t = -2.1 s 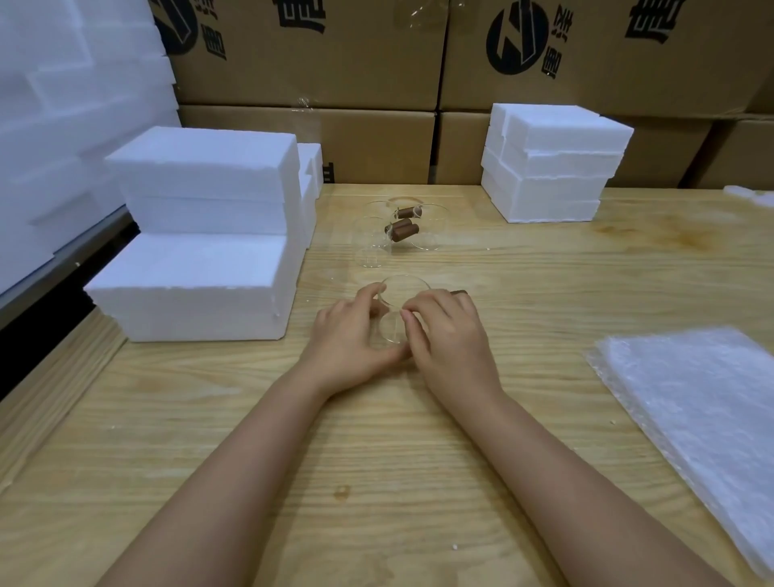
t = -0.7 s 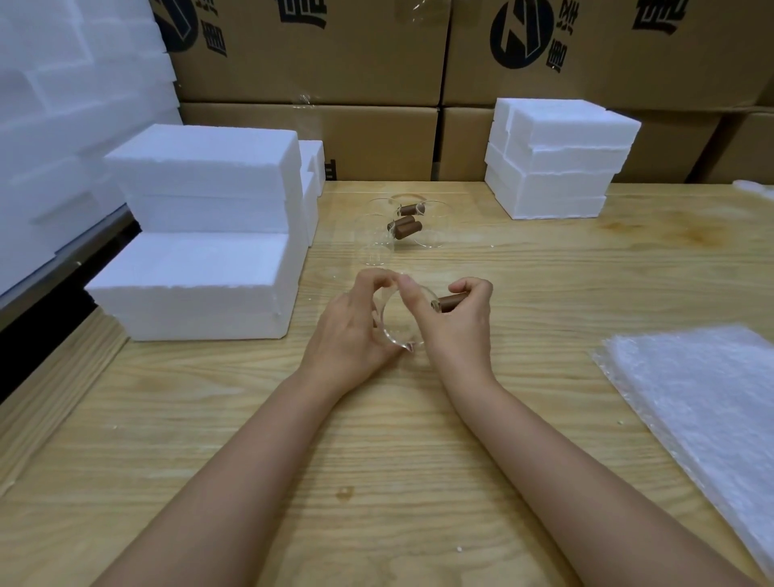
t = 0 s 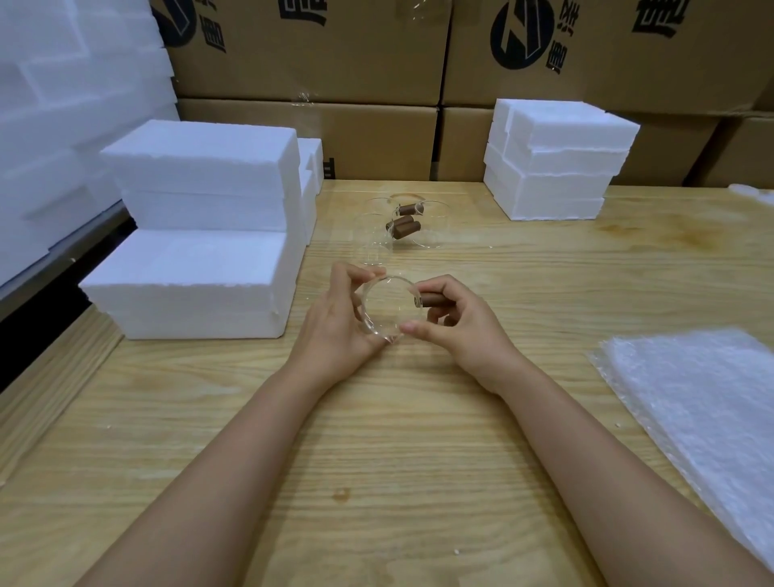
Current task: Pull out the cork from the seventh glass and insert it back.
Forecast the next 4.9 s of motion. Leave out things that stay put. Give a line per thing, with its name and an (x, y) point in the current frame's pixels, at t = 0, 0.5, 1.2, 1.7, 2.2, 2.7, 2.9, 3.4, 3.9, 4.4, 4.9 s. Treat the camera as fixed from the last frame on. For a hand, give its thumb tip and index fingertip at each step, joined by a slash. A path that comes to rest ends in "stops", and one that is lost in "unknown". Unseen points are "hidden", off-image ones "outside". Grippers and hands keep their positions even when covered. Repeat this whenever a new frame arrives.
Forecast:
glass cup with wooden handle: (392, 307) (401, 315) (388, 296) (398, 286) (399, 300) (405, 309) (401, 303) (391, 297) (408, 306) stops
left hand: (409, 329)/(369, 283) (405, 340)/(383, 292) (409, 327)/(375, 284) (422, 340)/(374, 236) (406, 325)/(386, 250) (402, 340)/(395, 271) (391, 329)/(391, 265) (412, 322)/(388, 260) (416, 335)/(399, 267) (416, 329)/(398, 266) (419, 335)/(394, 265)
right hand: (395, 330)/(407, 294) (402, 281)/(419, 299) (409, 303)/(426, 272) (445, 279)/(445, 270) (445, 272)/(437, 290) (379, 293)/(423, 288) (362, 320)/(422, 284) (399, 300)/(406, 283) (415, 273)/(432, 294) (406, 291)/(425, 286) (468, 269)/(444, 298)

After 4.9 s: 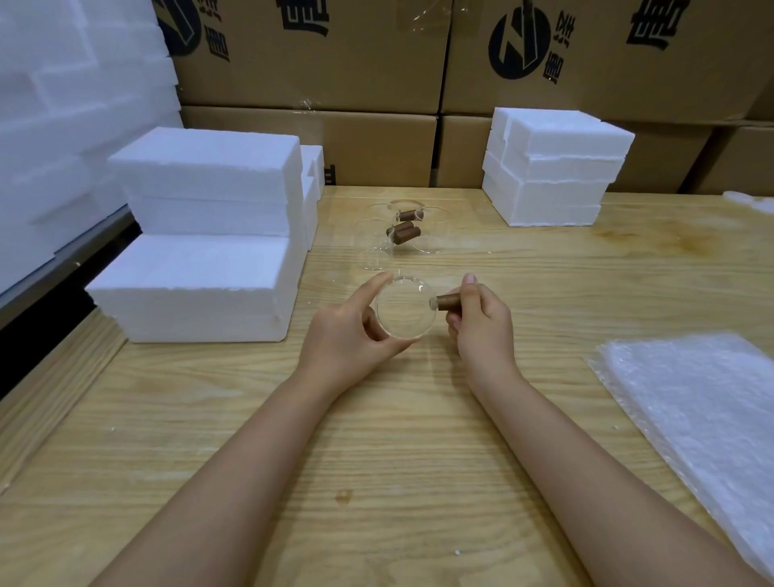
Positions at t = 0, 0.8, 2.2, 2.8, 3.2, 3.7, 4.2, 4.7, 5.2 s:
glass cup with wooden handle: (405, 307) (411, 285) (427, 282) (422, 281) (429, 292) (426, 280) (426, 286) (413, 284) (407, 295)
left hand: (419, 339)/(396, 270) (386, 289)/(407, 282) (410, 315)/(404, 276) (401, 300)/(412, 287) (415, 314)/(411, 295) (399, 294)/(413, 274) (413, 304)/(402, 287) (400, 290)/(418, 276) (406, 299)/(406, 283)
right hand: (468, 274)/(444, 302) (477, 267)/(463, 265) (413, 290)/(446, 280) (439, 282)/(417, 274) (417, 288)/(453, 276) (447, 274)/(418, 272) (431, 276)/(439, 254) (427, 276)/(414, 269) (439, 285)/(438, 278)

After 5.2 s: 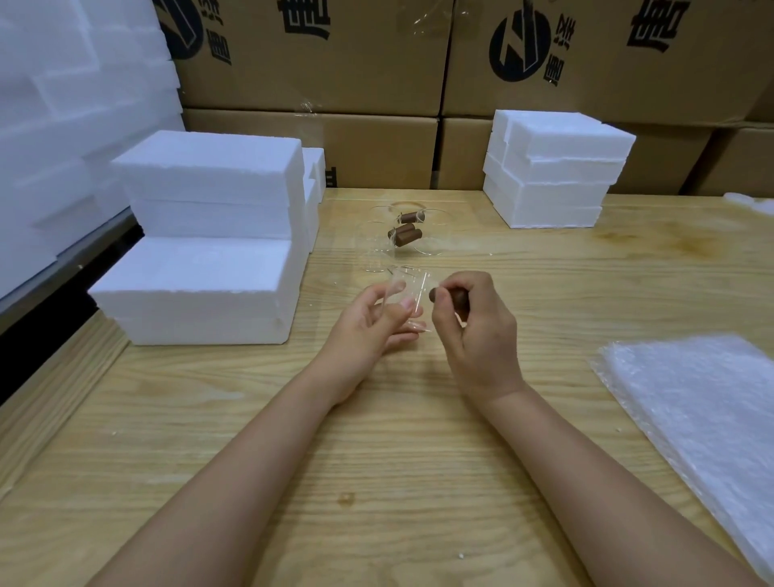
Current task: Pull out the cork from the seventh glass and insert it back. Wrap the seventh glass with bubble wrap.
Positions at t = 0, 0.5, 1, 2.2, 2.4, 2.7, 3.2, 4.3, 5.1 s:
glass cup with wooden handle: (409, 298) (409, 293) (412, 295) (392, 290) (413, 284) (417, 295) (419, 306) (424, 330) (414, 322)
left hand: (408, 302)/(408, 285) (436, 323)/(385, 272) (423, 297)/(406, 290) (420, 312)/(372, 263) (415, 288)/(388, 270) (422, 314)/(406, 274) (422, 343)/(420, 264) (428, 361)/(412, 301) (422, 347)/(399, 283)
right hand: (441, 288)/(440, 281) (486, 275)/(456, 299) (420, 282)/(438, 282) (423, 286)/(434, 284) (451, 279)/(455, 280) (452, 284)/(459, 286) (470, 292)/(456, 309) (485, 285)/(471, 313) (599, 347)/(655, 370)

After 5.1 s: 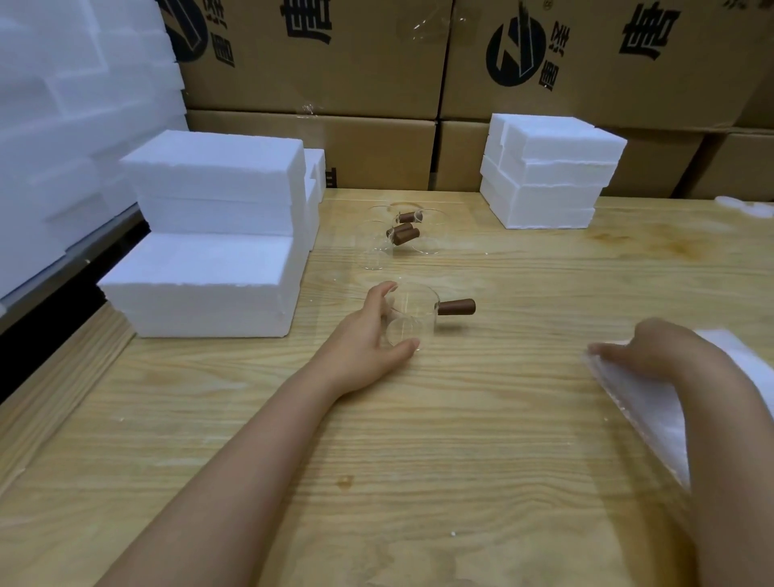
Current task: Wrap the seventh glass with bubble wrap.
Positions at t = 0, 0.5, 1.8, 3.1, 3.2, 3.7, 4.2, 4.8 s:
glass cup with wooden handle: (411, 317) (404, 306) (405, 299) (419, 254) (425, 252) (442, 269) (432, 299) (438, 291)
bubble wrap sheet: (683, 418) (662, 398) (495, 322) (443, 312) (435, 312) (441, 318) (436, 324) (448, 311)
left hand: (418, 341)/(397, 280) (396, 326)/(377, 272) (432, 336)/(447, 344) (394, 296)/(422, 289) (394, 292)/(418, 290) (381, 296)/(401, 303) (409, 307)/(434, 303) (400, 312)/(392, 282)
right hand: (589, 343)/(643, 365) (649, 283)/(659, 314) (518, 260)/(509, 272) (463, 263)/(446, 270) (464, 270)/(445, 278) (478, 265)/(471, 266) (468, 289)/(463, 286) (472, 281)/(468, 278)

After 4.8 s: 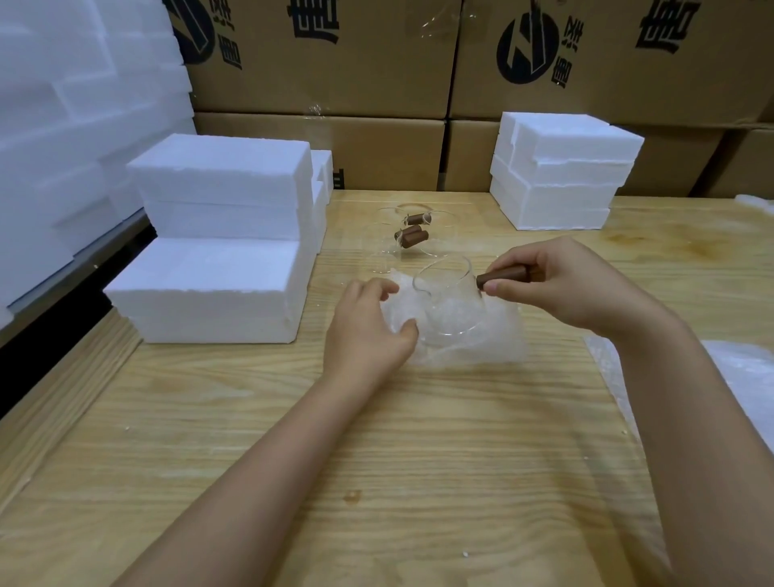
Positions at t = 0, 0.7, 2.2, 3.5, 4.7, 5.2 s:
glass cup with wooden handle: (447, 297) (453, 279) (415, 291) (403, 277) (428, 314) (418, 326)
bubble wrap sheet: (460, 321) (451, 279) (416, 279) (435, 242) (436, 296) (419, 326)
left hand: (409, 318)/(400, 287) (370, 230)/(348, 182) (433, 276)/(411, 259) (396, 270)/(403, 261) (434, 351)/(429, 289) (413, 312)/(423, 286)
right hand: (484, 287)/(479, 284) (491, 271)/(486, 268) (419, 302)/(423, 308) (488, 263)/(470, 260) (428, 311)/(428, 308) (442, 321)/(422, 293)

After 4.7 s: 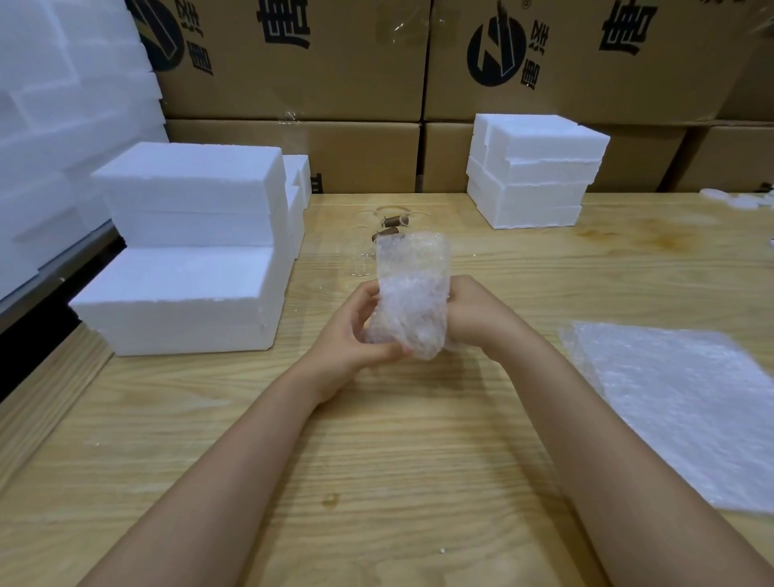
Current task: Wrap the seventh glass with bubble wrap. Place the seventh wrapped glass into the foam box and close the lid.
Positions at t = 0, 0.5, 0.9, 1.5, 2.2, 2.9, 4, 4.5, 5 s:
glass cup with wooden handle: (405, 315) (396, 327) (395, 327) (391, 314) (385, 305) (382, 311) (338, 290) stops
bubble wrap sheet: (411, 297) (396, 327) (395, 327) (391, 314) (388, 303) (386, 310) (345, 287) stops
left hand: (410, 351)/(404, 290) (390, 313)/(398, 287) (398, 318)/(406, 279) (385, 319)/(388, 280) (413, 317)/(382, 286) (402, 332)/(376, 306) (352, 309)/(316, 248) (351, 310)/(314, 255) (351, 311)/(314, 257)
right hand: (404, 312)/(405, 309) (418, 321)/(398, 294) (401, 301)/(404, 289) (390, 322)/(406, 276) (418, 277)/(413, 272) (410, 296)/(408, 293) (500, 177)/(528, 159) (529, 180)/(544, 166) (542, 189)/(552, 161)

